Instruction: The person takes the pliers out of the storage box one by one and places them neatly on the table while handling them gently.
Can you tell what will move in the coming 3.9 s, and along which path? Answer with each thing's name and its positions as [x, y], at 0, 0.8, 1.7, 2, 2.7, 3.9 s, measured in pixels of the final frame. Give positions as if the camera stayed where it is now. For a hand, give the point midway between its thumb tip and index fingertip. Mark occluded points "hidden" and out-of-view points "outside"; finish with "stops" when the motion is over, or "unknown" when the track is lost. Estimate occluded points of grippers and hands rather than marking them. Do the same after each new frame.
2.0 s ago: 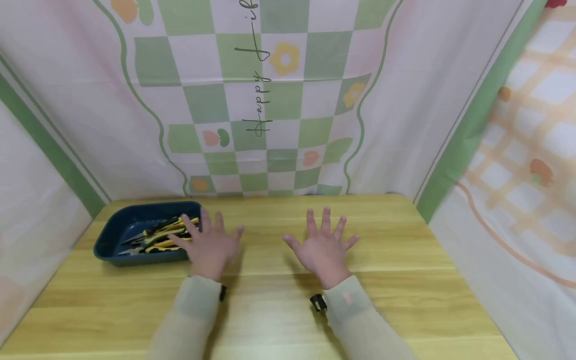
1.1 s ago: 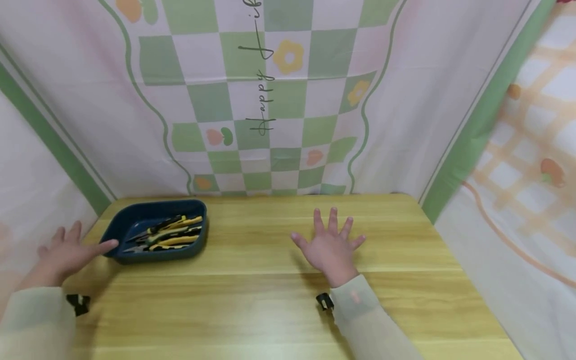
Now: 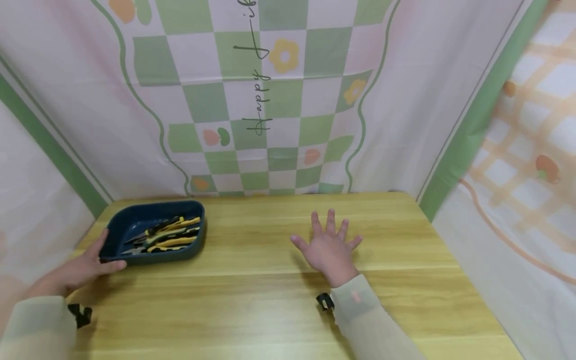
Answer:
dark blue plastic storage box: [153, 232] [154, 232] [174, 232] [189, 233] [217, 236] [249, 243]
yellow and black needle-nose pliers: [153, 230] [153, 229] [171, 230] [185, 231] [211, 234] [241, 239]
green and yellow combination pliers: [160, 238] [160, 238] [178, 238] [193, 240] [220, 242] [255, 247]
left hand: [127, 244] [127, 239] [149, 241] [167, 241] [196, 243] [225, 250]
right hand: [314, 223] [313, 227] [313, 231] [313, 231] [315, 227] [314, 207]

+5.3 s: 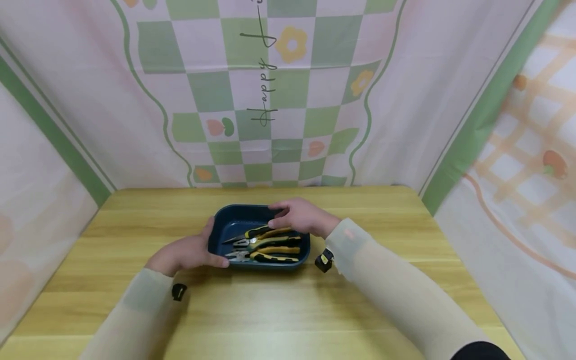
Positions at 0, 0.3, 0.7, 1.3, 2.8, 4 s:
yellow and black needle-nose pliers: [253, 233] [253, 233] [253, 233] [255, 229] [299, 190] [325, 217]
right hand: [280, 216] [283, 219] [283, 229] [282, 225] [334, 195] [355, 218]

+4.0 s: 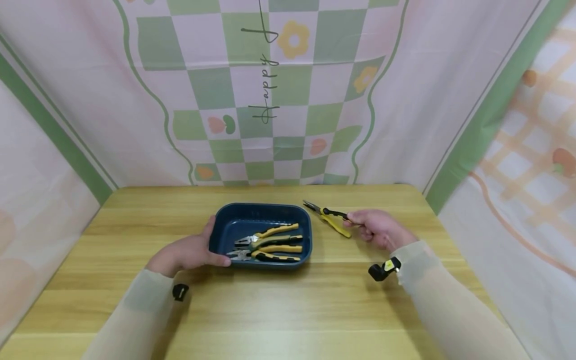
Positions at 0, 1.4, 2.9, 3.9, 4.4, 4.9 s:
yellow and black needle-nose pliers: [328, 216] [326, 232] [336, 240] [392, 236] [415, 237] [425, 239]
right hand: [358, 217] [357, 236] [346, 251] [400, 242] [424, 244] [435, 247]

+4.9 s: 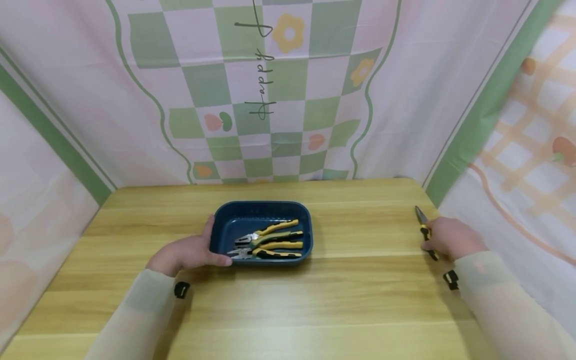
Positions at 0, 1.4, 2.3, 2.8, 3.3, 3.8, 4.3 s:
yellow and black needle-nose pliers: [426, 231] [436, 234] [437, 232] [439, 233] stops
right hand: [436, 239] [448, 240] [447, 228] [401, 203] [349, 197] [312, 205] [293, 225]

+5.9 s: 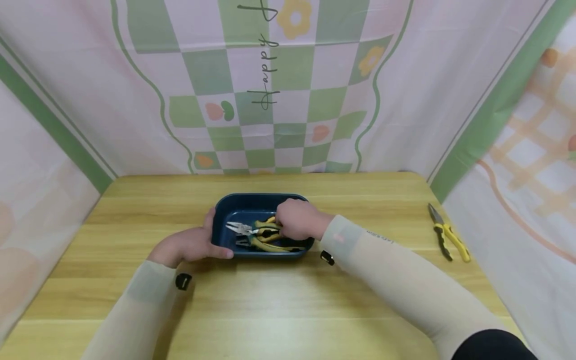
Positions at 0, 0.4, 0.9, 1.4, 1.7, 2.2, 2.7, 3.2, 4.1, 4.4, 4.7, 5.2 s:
green and yellow combination pliers: [258, 234] [258, 221] [274, 198] [307, 181] [331, 180] [342, 208] [342, 213] [340, 211] [343, 213] [350, 214] [360, 214] [387, 218]
right hand: [296, 232] [296, 225] [313, 212] [336, 205] [359, 203] [372, 225] [371, 229] [353, 230] [355, 231] [363, 230] [373, 232] [398, 235]

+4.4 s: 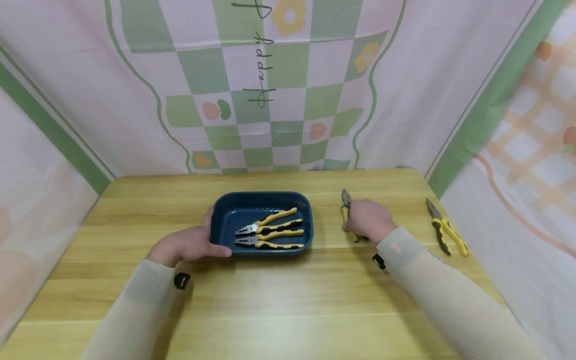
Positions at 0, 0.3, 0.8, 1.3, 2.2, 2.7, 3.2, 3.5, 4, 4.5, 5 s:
green and yellow combination pliers: [347, 210] [358, 210] [384, 214] [398, 216] [413, 221] [415, 223] stops
right hand: [361, 227] [371, 228] [396, 231] [411, 234] [426, 239] [430, 240] [428, 243] [409, 215] [360, 194] [316, 207] [307, 226]

